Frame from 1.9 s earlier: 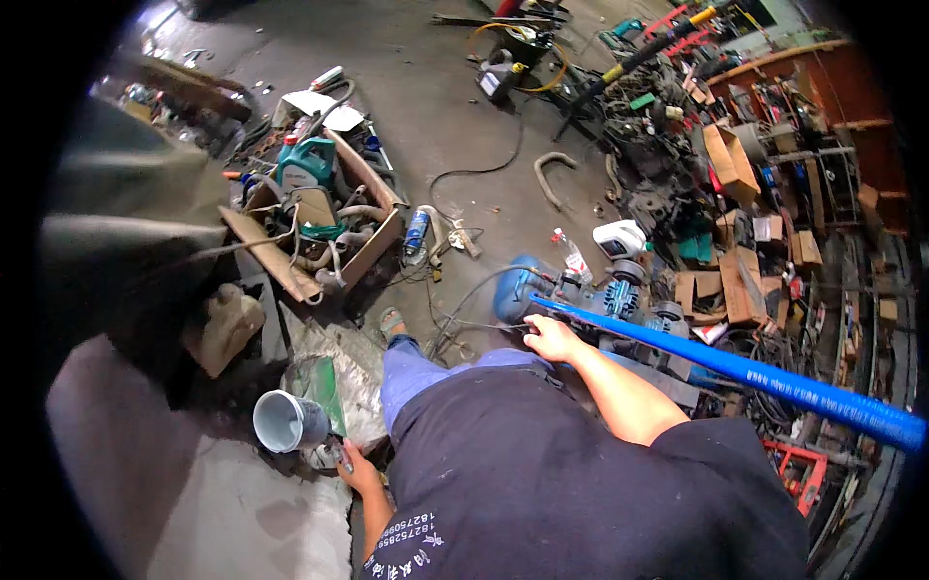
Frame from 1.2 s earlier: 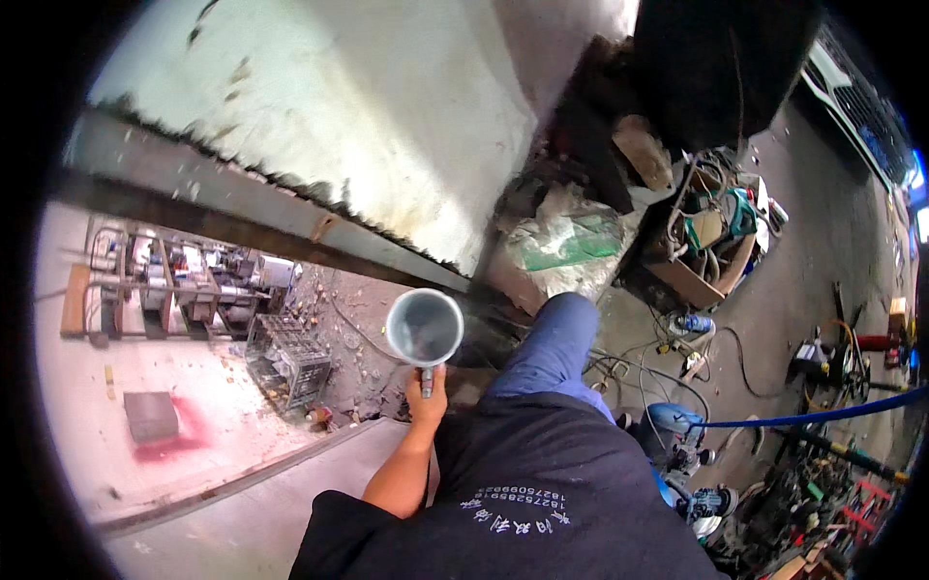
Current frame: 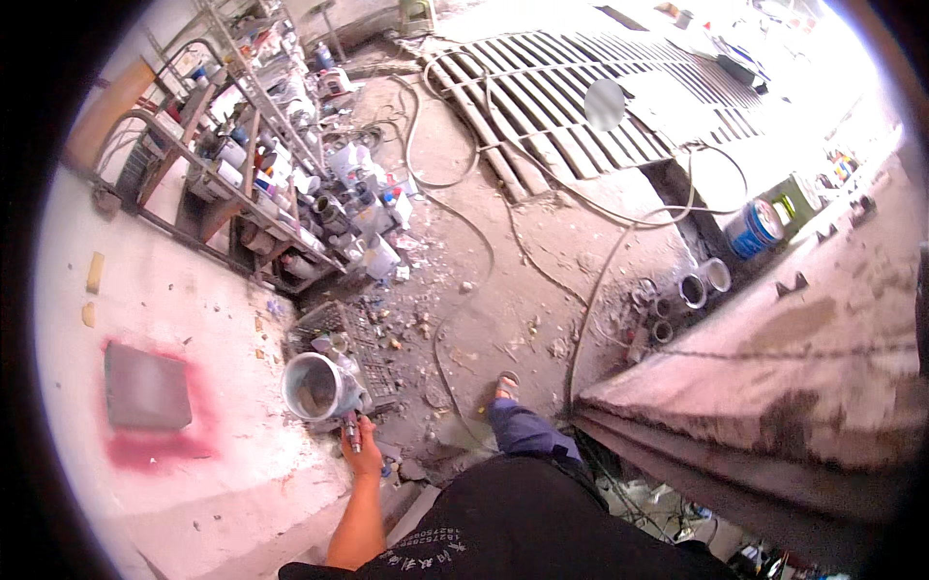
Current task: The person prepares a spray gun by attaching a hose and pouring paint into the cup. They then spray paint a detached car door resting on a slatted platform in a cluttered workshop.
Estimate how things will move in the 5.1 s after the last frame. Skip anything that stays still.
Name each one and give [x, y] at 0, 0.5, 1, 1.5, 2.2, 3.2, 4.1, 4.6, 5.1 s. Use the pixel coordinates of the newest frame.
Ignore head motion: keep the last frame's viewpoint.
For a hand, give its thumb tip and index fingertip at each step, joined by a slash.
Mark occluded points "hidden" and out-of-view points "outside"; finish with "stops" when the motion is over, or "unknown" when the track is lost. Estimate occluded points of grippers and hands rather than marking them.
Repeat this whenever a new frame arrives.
spray gun with gray paint cup: [334, 402] [312, 394] [307, 251] [352, 193] [346, 125] [324, 68] [339, 63] outside outside
long gray air hose: [520, 149] [520, 149] [520, 149] [520, 149] [520, 149] [520, 149] [442, 44] outside outside
left hand: [364, 421]/[361, 419] [341, 407]/[342, 409] [328, 261]/[328, 268] [366, 199]/[357, 217] [359, 125]/[356, 132] [334, 66]/[332, 71] [349, 64]/[350, 67] outside outside
right hand: [598, 476]/[597, 480] [584, 380]/[583, 387] [567, 318]/[568, 324] [583, 245]/[586, 245] [505, 91]/[510, 96] [410, 57]/[412, 60] [396, 75]/[400, 74] [393, 6]/[397, 7] outside

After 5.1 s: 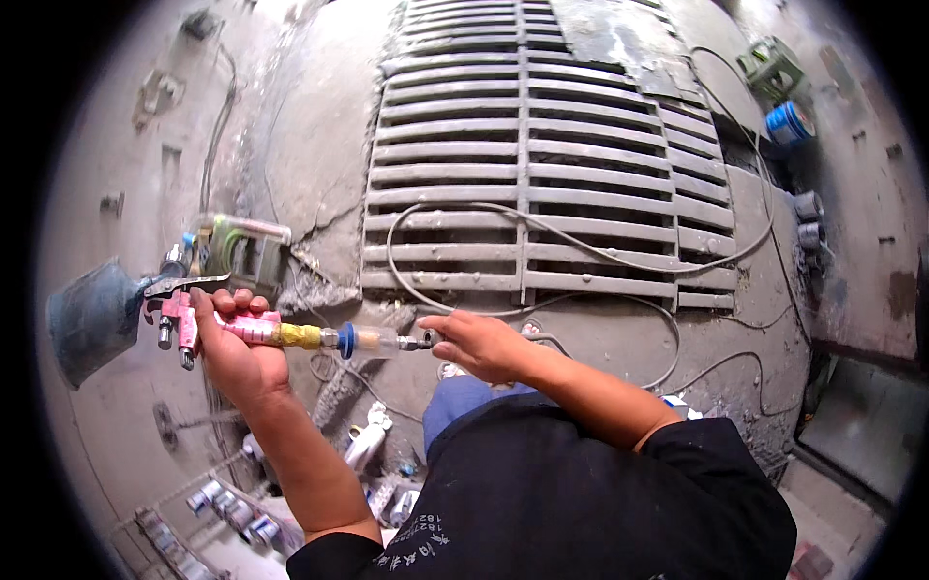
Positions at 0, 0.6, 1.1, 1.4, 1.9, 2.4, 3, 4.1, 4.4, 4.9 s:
spray gun with gray paint cup: [163, 302] [221, 39] hidden hidden outside [701, 91] [706, 133] [732, 159] [740, 157] [811, 224]
long gray air hose: [544, 228] [639, 208] [659, 113] [708, 130] [766, 183] [778, 205] [757, 195] [778, 212] [784, 209] [804, 196]
left hand: [196, 289]/[222, 308] [259, 41]/[279, 65] outside outside outside/[602, 14] [710, 129]/[693, 90] [448, 234]/[440, 246] [558, 129]/[545, 137] [610, 112]/[594, 115] [634, 99]/[626, 102]
right hand: [437, 355]/[424, 324] [483, 228]/[476, 193] [481, 45]/[489, 44] [532, 13]/[526, 20] [646, 90]/[666, 67] [675, 113]/[689, 93] [689, 160]/[690, 160] [721, 172]/[718, 178] [731, 170]/[729, 173] [796, 218]/[799, 227]

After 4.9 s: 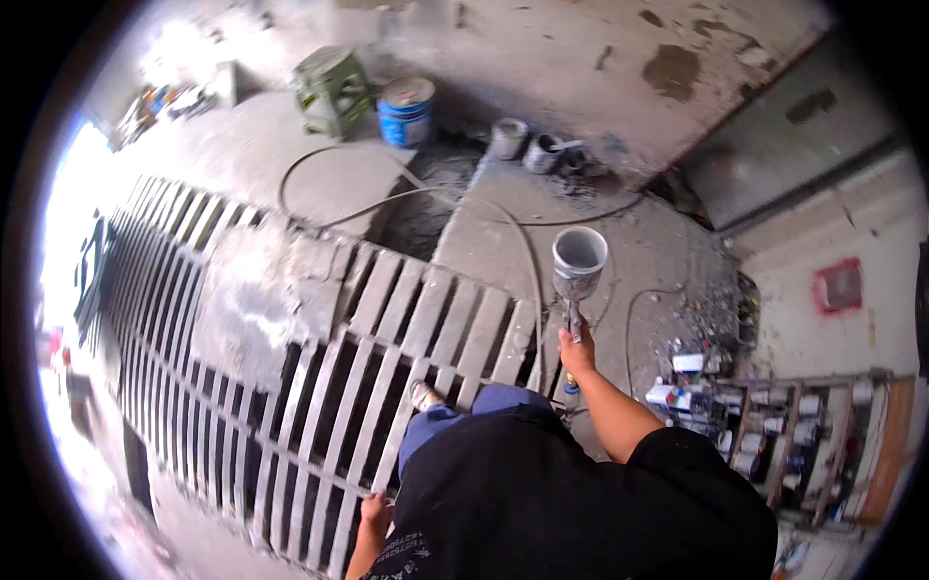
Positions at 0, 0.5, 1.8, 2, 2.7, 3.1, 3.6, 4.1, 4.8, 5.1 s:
spray gun with gray paint cup: [575, 293] [589, 250] [583, 152] [577, 151] [546, 140] [521, 98] [501, 96] [403, 133] [318, 458] [426, 533]
long gray air hose: [534, 275] [524, 181] [486, 166] [479, 168] [422, 160] [429, 155] [392, 176] [502, 470] [544, 444] [559, 437]
left hand: [383, 489]/[384, 492] [347, 328]/[349, 335] [399, 231]/[396, 236] [437, 243]/[433, 244] [470, 246]/[473, 257] [468, 253]/[471, 259] [456, 351]/[459, 355] [552, 336]/[557, 333] [582, 390]/[579, 381] [576, 376]/[575, 367]
right hand: [561, 330]/[571, 318] [590, 259]/[601, 240] [589, 167]/[590, 171] [586, 164]/[587, 168] [556, 160]/[556, 164] [524, 122]/[524, 119] [506, 120]/[507, 122] [408, 150]/[414, 147] [347, 441]/[340, 435] [428, 504]/[425, 510]

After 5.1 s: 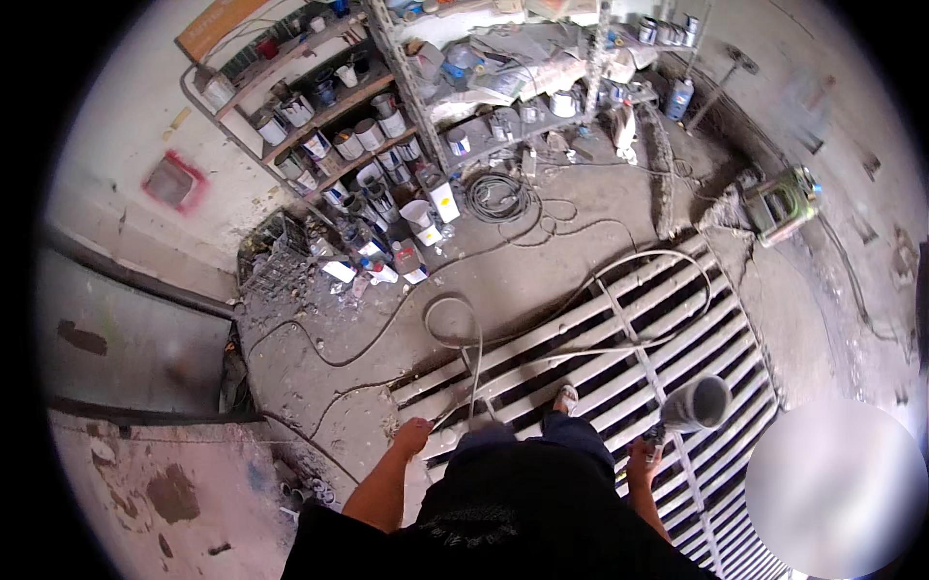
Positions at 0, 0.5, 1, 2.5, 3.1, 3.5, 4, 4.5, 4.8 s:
spray gun with gray paint cup: [671, 422] [617, 349] [491, 269] [353, 290] [364, 297] [356, 283] [363, 254] [355, 222] [340, 224]
long gray air hose: [508, 365] [521, 371] [463, 331] [421, 396] stops
clear plastic mixing cup: hidden [373, 238] [373, 238] [373, 238] [374, 236] [344, 214] [293, 159] [281, 140] [279, 128]
left hand: [448, 427]/[443, 427] [447, 461]/[452, 467] [405, 394]/[410, 398] [371, 266]/[378, 280] [383, 275]/[385, 284] [376, 255]/[377, 263] [386, 237]/[383, 247] [380, 213]/[373, 222] [364, 216]/[360, 224]
right hand: [643, 446]/[651, 440] [614, 375]/[619, 359] [510, 280]/[499, 259] [394, 225]/[398, 227] [382, 236]/[388, 236] [358, 214]/[364, 216] [313, 154]/[320, 157] [303, 133]/[310, 136] [300, 122]/[307, 125]

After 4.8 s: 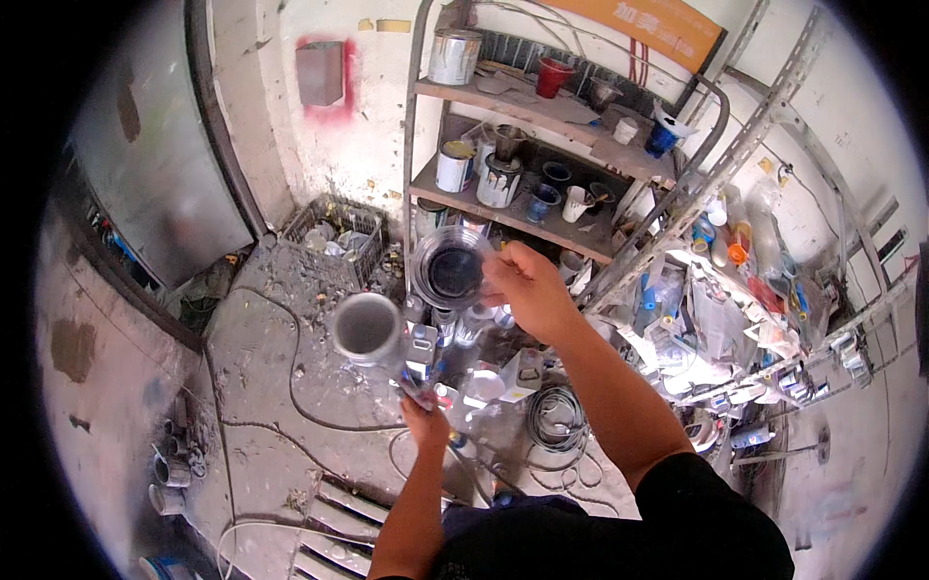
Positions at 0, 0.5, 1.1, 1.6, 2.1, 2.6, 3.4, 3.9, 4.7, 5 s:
spray gun with gray paint cup: [395, 365] [332, 356] [428, 380] [441, 377] [438, 380] [425, 384] [415, 384] [412, 387] [397, 436] [376, 485]
clear plastic mixing cup: [453, 268] [514, 260] [494, 274] [499, 273] [495, 283] [469, 287] [432, 297] [398, 310] [383, 317] [413, 317]
left hand: [428, 392]/[415, 389] [379, 382]/[372, 379] [433, 426]/[422, 406] [452, 423]/[443, 411] [449, 426]/[444, 419] [435, 428]/[431, 421] [429, 431]/[425, 425] [425, 432]/[418, 424] [418, 464]/[412, 454] [409, 480]/[405, 477]
right hand: [487, 263]/[487, 271] [537, 261]/[538, 277] [514, 275]/[515, 280] [509, 275]/[508, 258] [506, 287]/[511, 279] [485, 296]/[494, 289] [459, 310]/[472, 301] [436, 321]/[452, 315] [424, 312]/[423, 318] [435, 325]/[434, 331]

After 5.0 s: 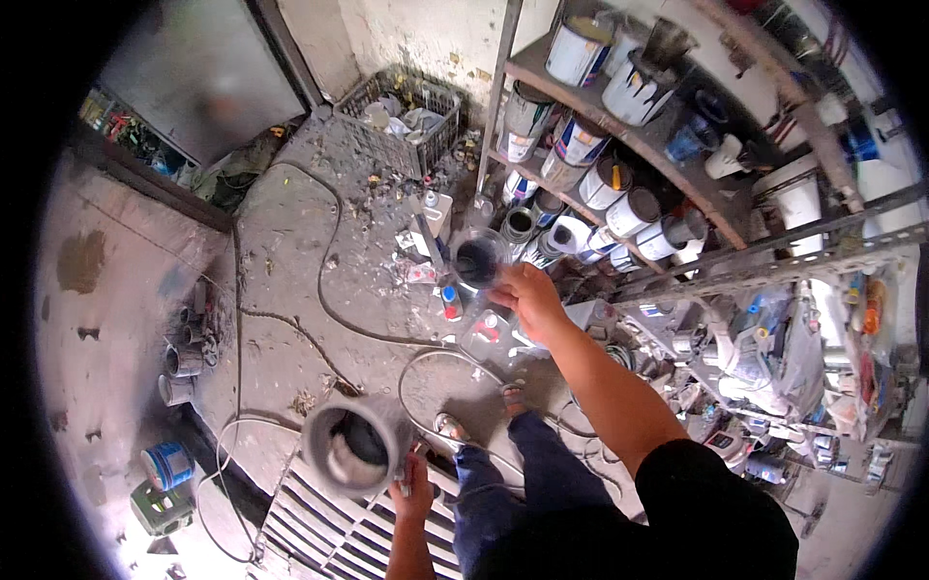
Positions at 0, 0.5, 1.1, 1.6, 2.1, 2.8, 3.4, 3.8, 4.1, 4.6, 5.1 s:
spray gun with gray paint cup: [380, 455] [361, 488] hidden hidden hidden [494, 454] [553, 501] [565, 560] [554, 575] outside outside
clear plastic mixing cup: [478, 261] [467, 277] [479, 275] [479, 275] [479, 275] [479, 275] [479, 275] [479, 275] [479, 275] hidden hidden
round blue-gray cup lid: hidden hidden hidden [889, 350] [889, 350] [889, 350] [869, 340] [851, 381] [803, 456] outside outside
left hand: [421, 458]/[418, 450] [406, 490]/[398, 486] [410, 457]/[407, 454] [432, 403]/[429, 400] [478, 385]/[468, 380] [530, 471]/[518, 467] [594, 502]/[587, 496] [603, 551]/[605, 548] [587, 572]/[585, 570] outside [601, 578]/[590, 578]
right hand: [506, 269]/[503, 275] [486, 285]/[488, 288] [528, 350]/[525, 356] [729, 329]/[731, 328] [819, 404]/[818, 400] [874, 419]/[881, 416] [865, 311]/[875, 304] [890, 308]/[888, 289] [843, 465]/[832, 452] outside outside

